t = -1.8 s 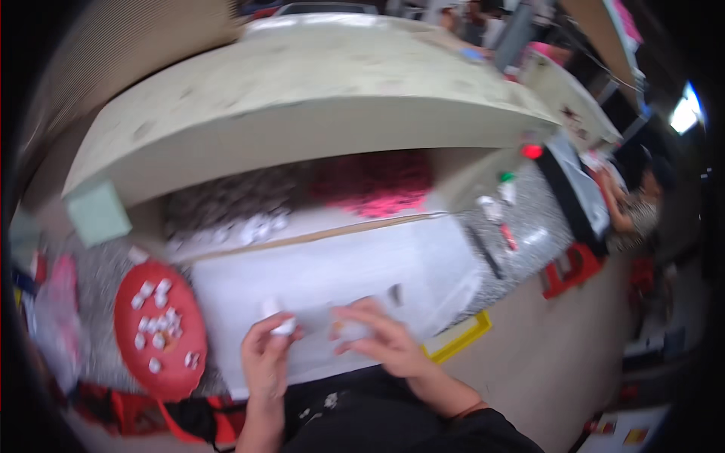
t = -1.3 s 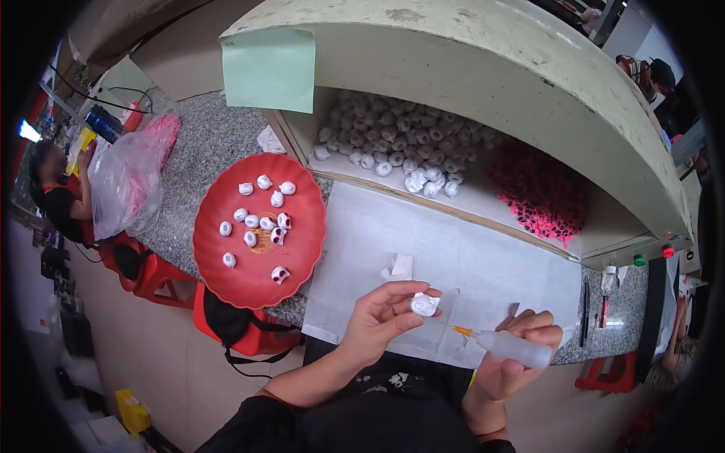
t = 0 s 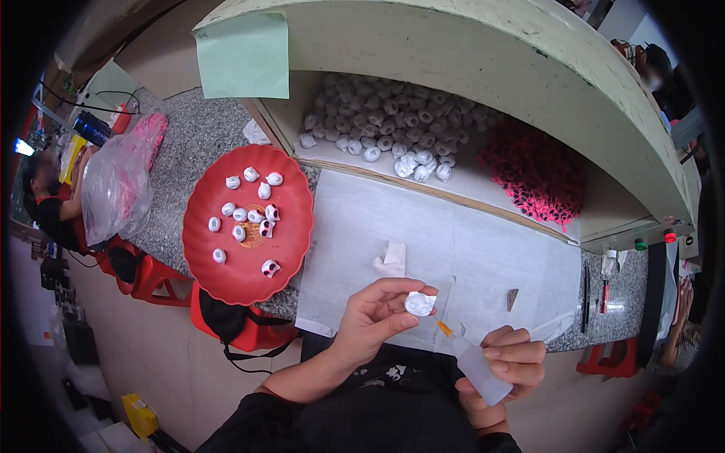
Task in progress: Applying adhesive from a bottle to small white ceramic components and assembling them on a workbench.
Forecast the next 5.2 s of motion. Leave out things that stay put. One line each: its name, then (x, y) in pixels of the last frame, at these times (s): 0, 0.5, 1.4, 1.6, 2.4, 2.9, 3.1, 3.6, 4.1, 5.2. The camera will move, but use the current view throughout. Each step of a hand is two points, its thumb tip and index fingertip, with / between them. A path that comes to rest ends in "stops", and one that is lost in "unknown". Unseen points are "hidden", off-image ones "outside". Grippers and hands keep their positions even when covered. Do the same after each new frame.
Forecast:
translucent glue bottle with orange nozzle: (480, 371) (476, 372) (481, 362) (516, 320) (502, 207) (500, 270) (478, 283) (484, 297) (477, 314) (480, 318)
small white figurine head: (422, 304) (423, 306) (422, 304) (387, 278) (397, 245) (408, 266) (419, 278) (421, 288) (426, 295) (441, 309)
tiny pink and black sunglasses: hidden hidden hidden hidden hidden (466, 254) (439, 275) (444, 279) (429, 311) (438, 318)
right hand: (446, 385)/(497, 366) (442, 387)/(495, 368) (452, 380)/(500, 359) (498, 329)/(529, 313) (500, 212)/(500, 198) (473, 262)/(476, 254) (444, 284)/(447, 279) (455, 286)/(460, 284) (442, 316)/(449, 309) (441, 323)/(446, 300)

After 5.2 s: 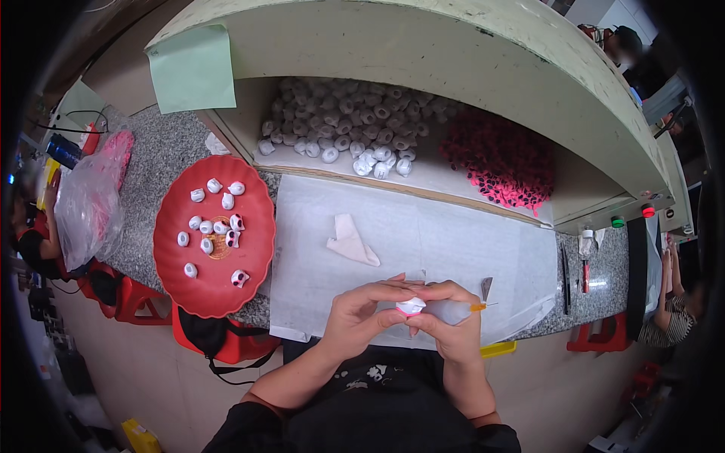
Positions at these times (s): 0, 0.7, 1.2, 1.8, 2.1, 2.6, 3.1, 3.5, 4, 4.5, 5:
translucent glue bottle with orange nozzle: (451, 311) (448, 307) (438, 305) (430, 298) (426, 300) (425, 303) (420, 319) (418, 289) (461, 301) (480, 305) (489, 335)
small white figurine head: (410, 306) (408, 305) (397, 295) (389, 288) (386, 290) (385, 293) (377, 320) (302, 296) (236, 268) stops
small white figurine head: hidden hidden hidden hidden hidden hidden hidden hidden hidden (405, 273) (400, 288)
tiny pink and black sunglasses: (408, 315) (406, 313) (397, 303) (394, 296) (390, 298) (388, 301) hidden hidden hidden (237, 271) (237, 271)
left hand: (401, 319)/(407, 296) (398, 319)/(404, 298) (389, 310)/(393, 285) (383, 303)/(384, 277) (379, 305)/(380, 280) (376, 309)/(376, 285) (370, 331)/(374, 313) (261, 248)/(246, 214) (435, 120)/(440, 111) (407, 284)/(411, 261) (396, 305)/(397, 267)
right hand: (411, 319)/(414, 296) (409, 318)/(413, 296) (400, 309)/(399, 282) (396, 301)/(394, 276) (392, 301)/(391, 277) (390, 304)/(389, 279) (381, 330)/(385, 311) (381, 303)/(386, 262) (438, 310)/(455, 272) (476, 319)/(481, 281) (479, 354)/(508, 324)

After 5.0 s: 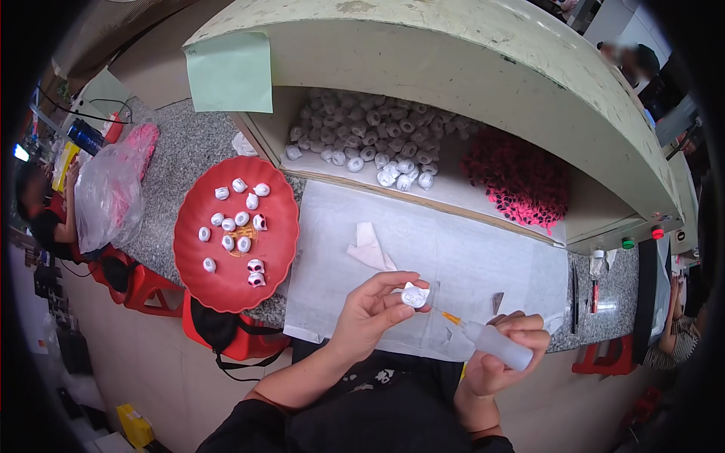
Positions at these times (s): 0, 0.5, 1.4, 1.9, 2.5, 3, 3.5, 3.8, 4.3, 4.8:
translucent glue bottle with orange nozzle: (496, 344) (473, 359) (472, 361) (466, 362) (488, 351) (486, 178) (481, 286) (472, 310) (465, 309) (447, 318)
small white figurine head: (415, 296) (417, 301) (417, 304) (417, 308) (406, 298) (364, 270) (400, 276) (415, 291) (416, 299) (412, 304)
tiny pink and black sunglasses: hidden hidden hidden hidden hidden hidden (441, 278) (423, 310) (418, 307) (413, 314)
left hand: (409, 311)/(413, 275) (414, 318)/(417, 283) (414, 321)/(417, 286) (416, 324)/(420, 292) (405, 316)/(408, 284) (368, 290)/(361, 255) (394, 294)/(393, 260) (409, 308)/(414, 282) (412, 314)/(416, 292) (402, 319)/(410, 293)
right hand: (486, 361)/(516, 335) (438, 375)/(487, 355) (439, 380)/(489, 360) (433, 379)/(483, 359) (452, 362)/(498, 346) (476, 188)/(489, 174) (451, 282)/(458, 278) (434, 312)/(438, 305) (430, 309)/(436, 305) (414, 321)/(423, 292)

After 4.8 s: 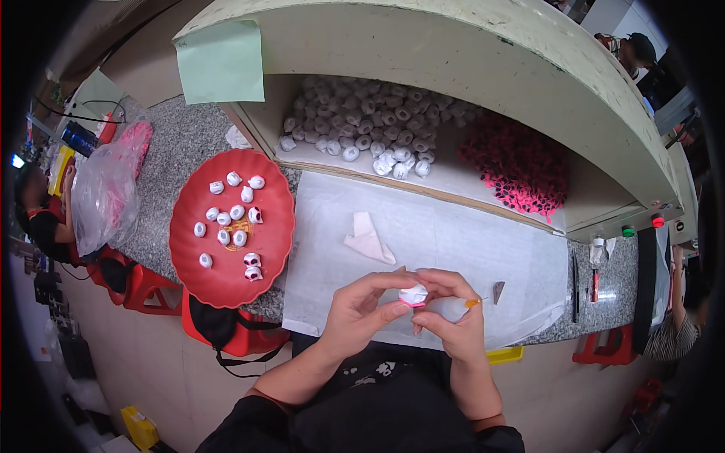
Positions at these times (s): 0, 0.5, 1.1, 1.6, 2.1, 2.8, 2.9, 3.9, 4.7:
translucent glue bottle with orange nozzle: (449, 308) (458, 309) (462, 310) (455, 307) (440, 323) (482, 297) (483, 298) (499, 307) (479, 360)
small white figurine head: (412, 294) (419, 307) (423, 303) (419, 301) (409, 322) (209, 228) stops
small white figurine head: hidden hidden hidden hidden hidden hidden hidden (400, 275) (415, 297)
left hand: (403, 310)/(410, 284) (412, 317)/(416, 298) (415, 318)/(420, 295) (411, 318)/(418, 294) (395, 341)/(399, 324) (439, 163)/(437, 158) (438, 161)/(435, 158) (396, 289)/(401, 268) (410, 317)/(411, 278)
right hand: (415, 312)/(423, 282) (422, 317)/(424, 295) (425, 316)/(428, 293) (423, 316)/(423, 290) (401, 336)/(409, 314) (451, 303)/(453, 276) (453, 303)/(456, 275) (494, 325)/(507, 290) (448, 386)/(498, 355)

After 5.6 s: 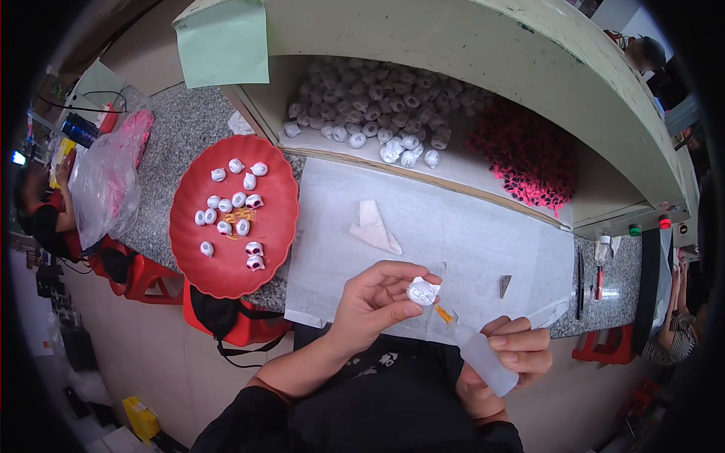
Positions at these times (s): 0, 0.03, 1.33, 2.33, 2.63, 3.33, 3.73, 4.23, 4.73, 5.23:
translucent glue bottle with orange nozzle: (485, 360) (485, 361) (507, 209) (499, 272) (470, 291) (455, 298) stops
small white figurine head: (423, 292) (422, 293) (338, 235) (392, 257) (409, 273) (411, 280) (420, 293) (422, 287) (418, 282) (420, 279)
tiny pink and black sunglasses: hidden hidden hidden (458, 259) (416, 290) (412, 289) (417, 301) (420, 296) (418, 292) (420, 289)
left hand: (419, 312)/(420, 272) (419, 313)/(420, 272) (343, 254)/(329, 220) (392, 277)/(388, 240) (404, 290)/(407, 262) (403, 298)/(407, 270) (409, 305)/(416, 281) (411, 302)/(421, 278) (408, 298)/(416, 273) (411, 296)/(418, 269)

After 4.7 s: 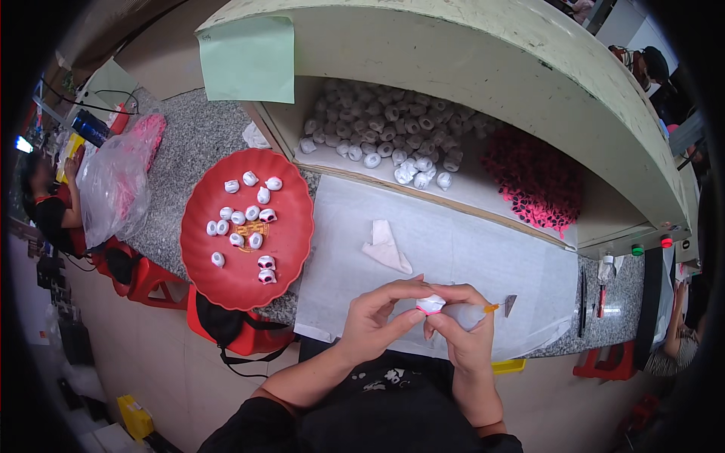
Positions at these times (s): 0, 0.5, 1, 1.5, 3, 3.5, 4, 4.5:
translucent glue bottle with orange nozzle: (464, 315) (465, 314) (475, 316) (459, 331) (471, 303) (526, 319) (516, 355) (500, 366)
small white figurine head: (431, 304) (432, 300) (439, 310) (411, 333) (277, 202) stops
small white figurine head: hidden hidden hidden hidden hidden (461, 267) (439, 309) (438, 309)
tiny pink and black sunglasses: (429, 313) (431, 309) (445, 318) hidden (278, 205) stops
left hand: (419, 317)/(428, 294) (422, 316)/(429, 290) (432, 318)/(440, 298) (414, 341)/(423, 321) (484, 116)/(484, 102) (461, 284)/(467, 258) (435, 325)/(446, 298) (433, 327)/(440, 294)
right hand: (430, 319)/(435, 292) (431, 316)/(435, 289) (442, 319)/(457, 299) (425, 337)/(437, 316) (461, 313)/(475, 294) (516, 332)/(528, 304) (504, 371)/(532, 344) (479, 390)/(519, 361)

